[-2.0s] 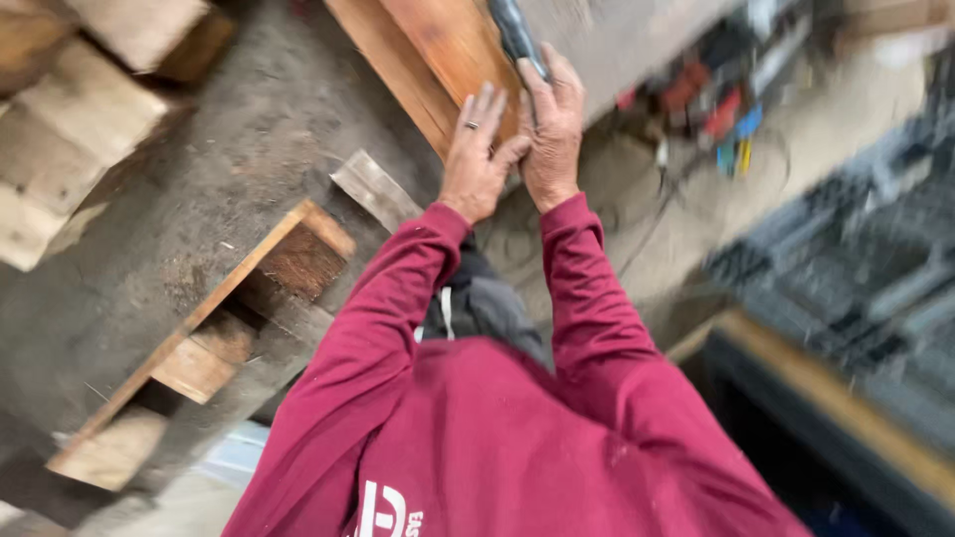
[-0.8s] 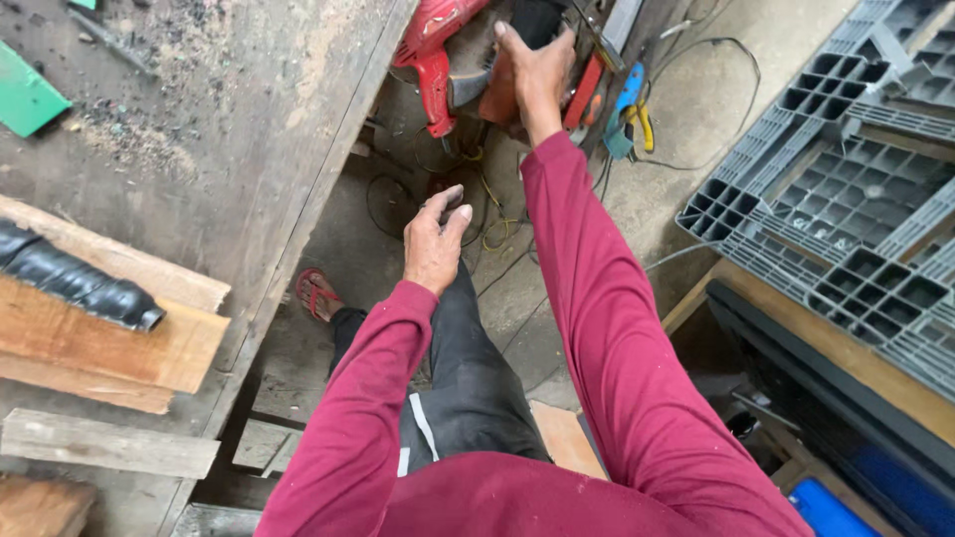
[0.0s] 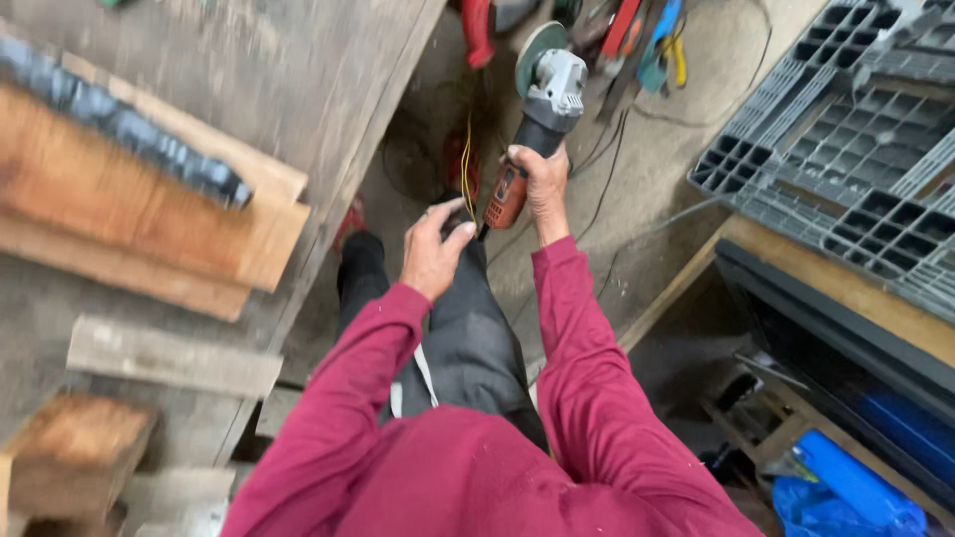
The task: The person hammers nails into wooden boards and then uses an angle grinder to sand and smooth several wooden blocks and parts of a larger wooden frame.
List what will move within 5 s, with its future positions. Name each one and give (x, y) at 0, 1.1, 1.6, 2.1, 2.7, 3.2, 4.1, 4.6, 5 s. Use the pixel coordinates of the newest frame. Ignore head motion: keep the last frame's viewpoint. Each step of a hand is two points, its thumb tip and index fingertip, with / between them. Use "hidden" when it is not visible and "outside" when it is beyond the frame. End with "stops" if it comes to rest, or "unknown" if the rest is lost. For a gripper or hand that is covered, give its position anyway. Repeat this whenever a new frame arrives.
angle grinder with green disc: (540, 122) (213, 523) (70, 499) (67, 462) (31, 463) (1, 466) outside outside outside
wooden plank with three attached blocks: (67, 474) (67, 474) (67, 474) (21, 448) (25, 443) (39, 438) (43, 441) (47, 437) (52, 435)
left hand: (472, 226)/(462, 197) (301, 536)/outside (238, 526)/outside outside outside outside outside outside outside
right hand: (521, 145)/(533, 128) outside/(232, 504) (118, 521)/(108, 486) (103, 509)/(92, 455) (64, 511)/(41, 447) (39, 514)/(5, 456) outside outside outside

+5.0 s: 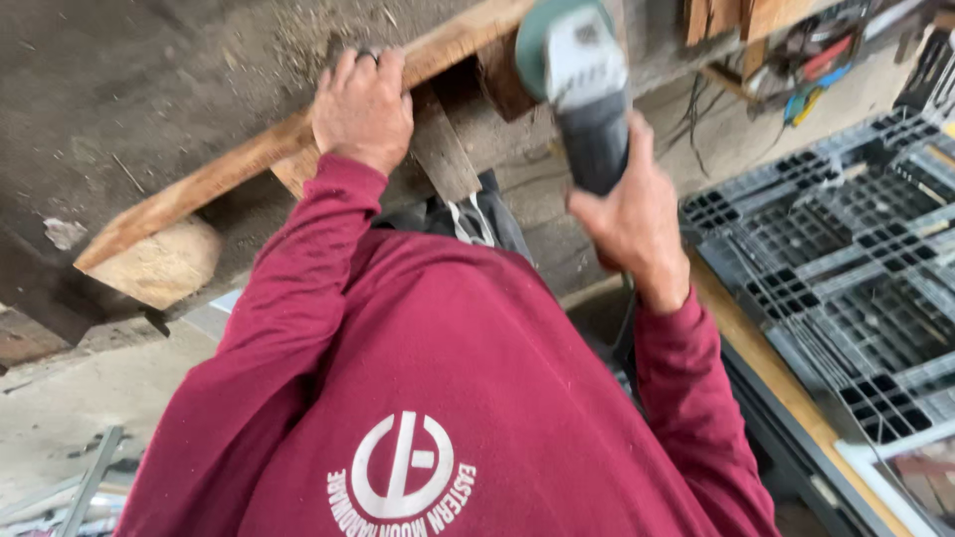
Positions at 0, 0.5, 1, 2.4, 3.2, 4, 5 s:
angle grinder with green disc: (591, 116) (586, 158) (602, 131) (581, 175) (576, 117) (575, 152) (556, 149)
right hand: (569, 200)/(621, 118) (570, 221)/(623, 143) (583, 210)/(636, 130) (572, 237)/(623, 166) (567, 194)/(613, 105) (571, 222)/(616, 138) (553, 224)/(598, 137)

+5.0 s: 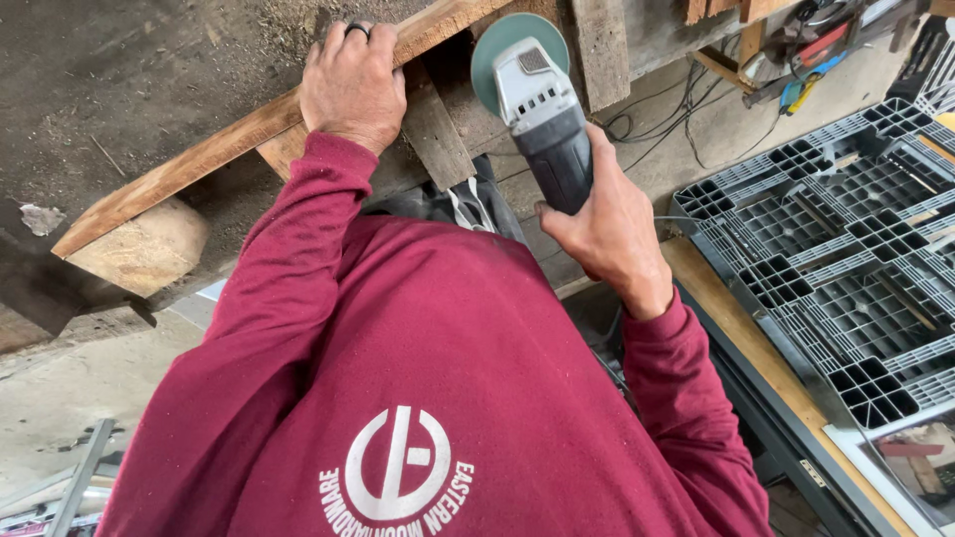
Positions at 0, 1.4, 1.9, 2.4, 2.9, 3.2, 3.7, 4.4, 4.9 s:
angle grinder with green disc: (551, 134) (606, 134) (600, 89) (576, 111) (587, 98) (568, 134) (571, 167) (608, 137) (596, 118)
right hand: (546, 212)/(593, 123) (584, 205)/(637, 126) (583, 180)/(636, 97) (565, 180)/(618, 92) (569, 190)/(625, 108) (555, 210)/(608, 131) (560, 233)/(610, 156) (586, 211)/(644, 136) (584, 189)/(638, 104)

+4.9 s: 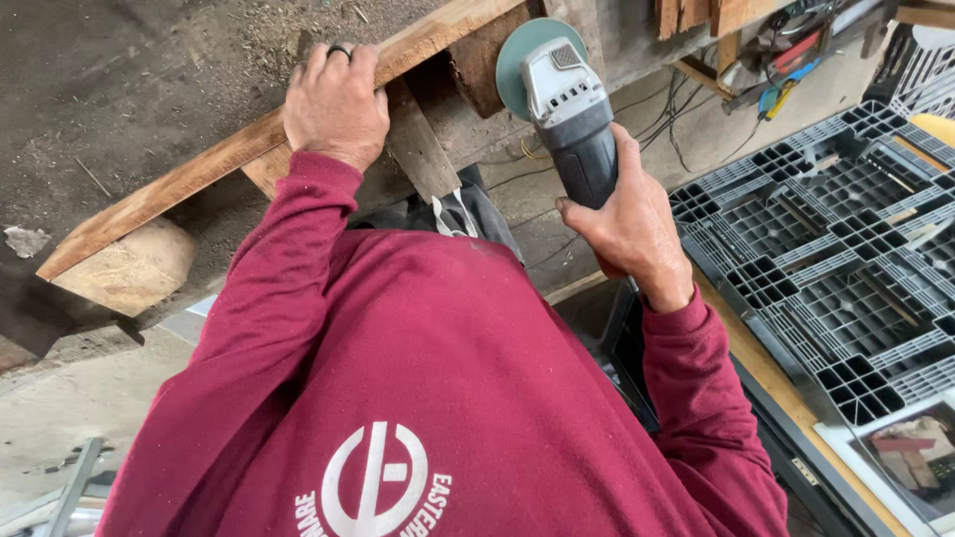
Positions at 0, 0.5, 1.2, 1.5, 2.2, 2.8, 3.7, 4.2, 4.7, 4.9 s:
angle grinder with green disc: (576, 128) (540, 84) (519, 111) (614, 109) (555, 181) (555, 141) (333, 281) (261, 273) (259, 266) (204, 256)
wooden plank with three attached blocks: (284, 134) (284, 137) (281, 131) (283, 129) (276, 141) (269, 151) (216, 162) (195, 165) (190, 160) (178, 148)
left hand: (379, 86)/(365, 59) (375, 87)/(363, 59) (371, 80)/(360, 59) (381, 77)/(367, 46) (352, 187)/(276, 100) (347, 182)/(273, 105) (154, 204)/(127, 167) (151, 211)/(119, 174) (139, 215)/(107, 176) (117, 221)/(76, 192)
right hand: (568, 198)/(616, 113) (549, 167)/(591, 62) (535, 180)/(579, 86) (568, 182)/(622, 121) (526, 239)/(577, 178) (536, 209)/(591, 123) (334, 338)/(364, 260) (267, 334)/(295, 250) (258, 328)/(292, 247) (223, 327)/(234, 236)

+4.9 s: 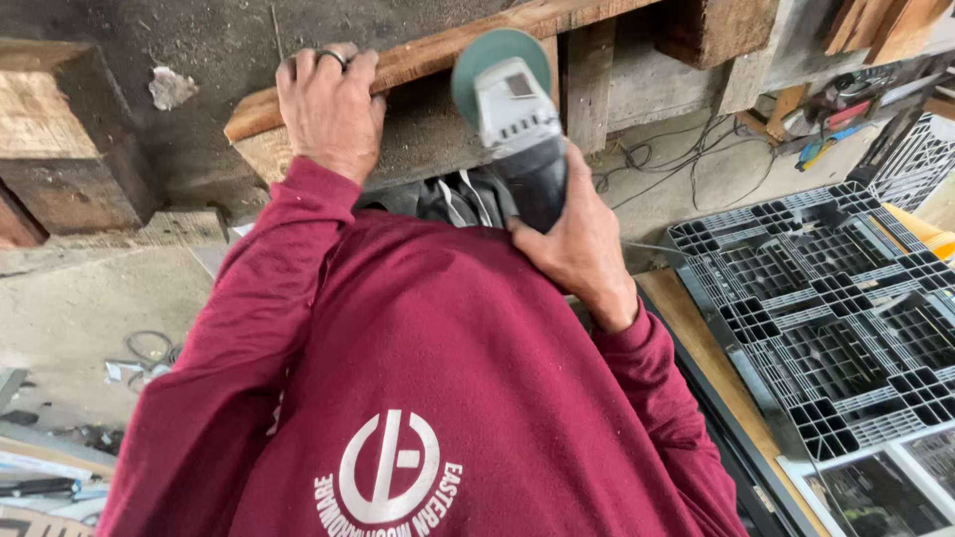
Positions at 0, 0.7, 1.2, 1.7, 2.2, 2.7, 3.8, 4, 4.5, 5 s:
angle grinder with green disc: (528, 152) (686, 80) (567, 126) (775, 45) (718, 55) (594, 97) (566, 155) (576, 153) (578, 153) (550, 165)
wooden plank with three attached blocks: (492, 48) (508, 41) (511, 44) (505, 42) (525, 31) (516, 32) (510, 28) (510, 34) (512, 28) (503, 32)
left hand: (382, 102)/(372, 60) (385, 98)/(377, 59) (387, 99)/(377, 59) (381, 101)/(378, 67) (406, 87)/(398, 52) (411, 81)/(397, 48) (399, 80)/(377, 41) (397, 83)/(375, 46) (391, 81)/(372, 39) (390, 77)/(373, 36)
right hand: (516, 226)/(569, 140) (642, 142)/(725, 70) (568, 185)/(617, 90) (727, 115)/(821, 37) (686, 132)/(761, 37) (584, 164)/(637, 69) (545, 213)/(603, 138) (550, 217)/(610, 144) (556, 214)/(614, 144) (534, 233)/(587, 159)

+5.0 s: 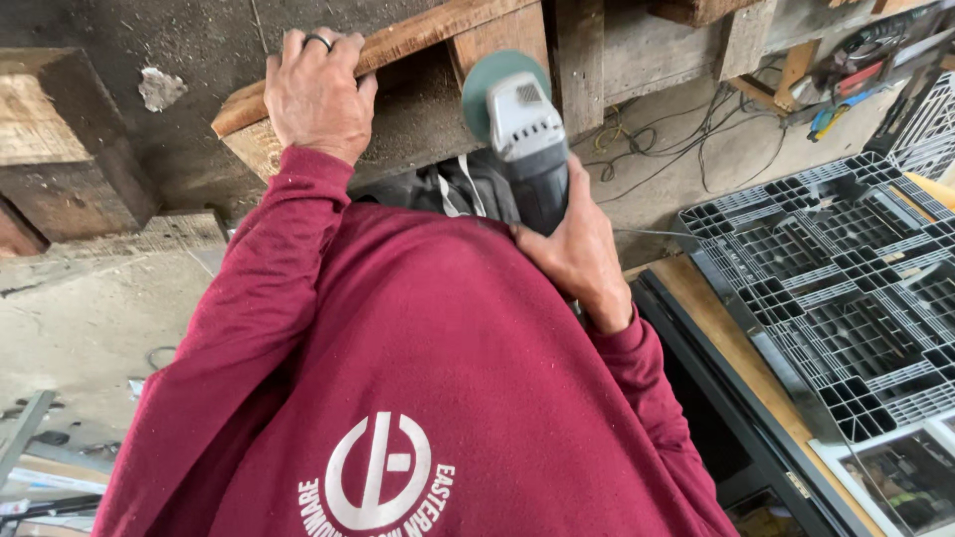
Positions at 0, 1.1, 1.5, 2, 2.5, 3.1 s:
angle grinder with green disc: (534, 161) (537, 176) (547, 189) (567, 164) (553, 169) (536, 153)
right hand: (519, 230)/(572, 154) (513, 238)/(571, 169) (525, 239)/(584, 176) (538, 231)/(598, 170) (536, 226)/(592, 152) (517, 221)/(572, 140)

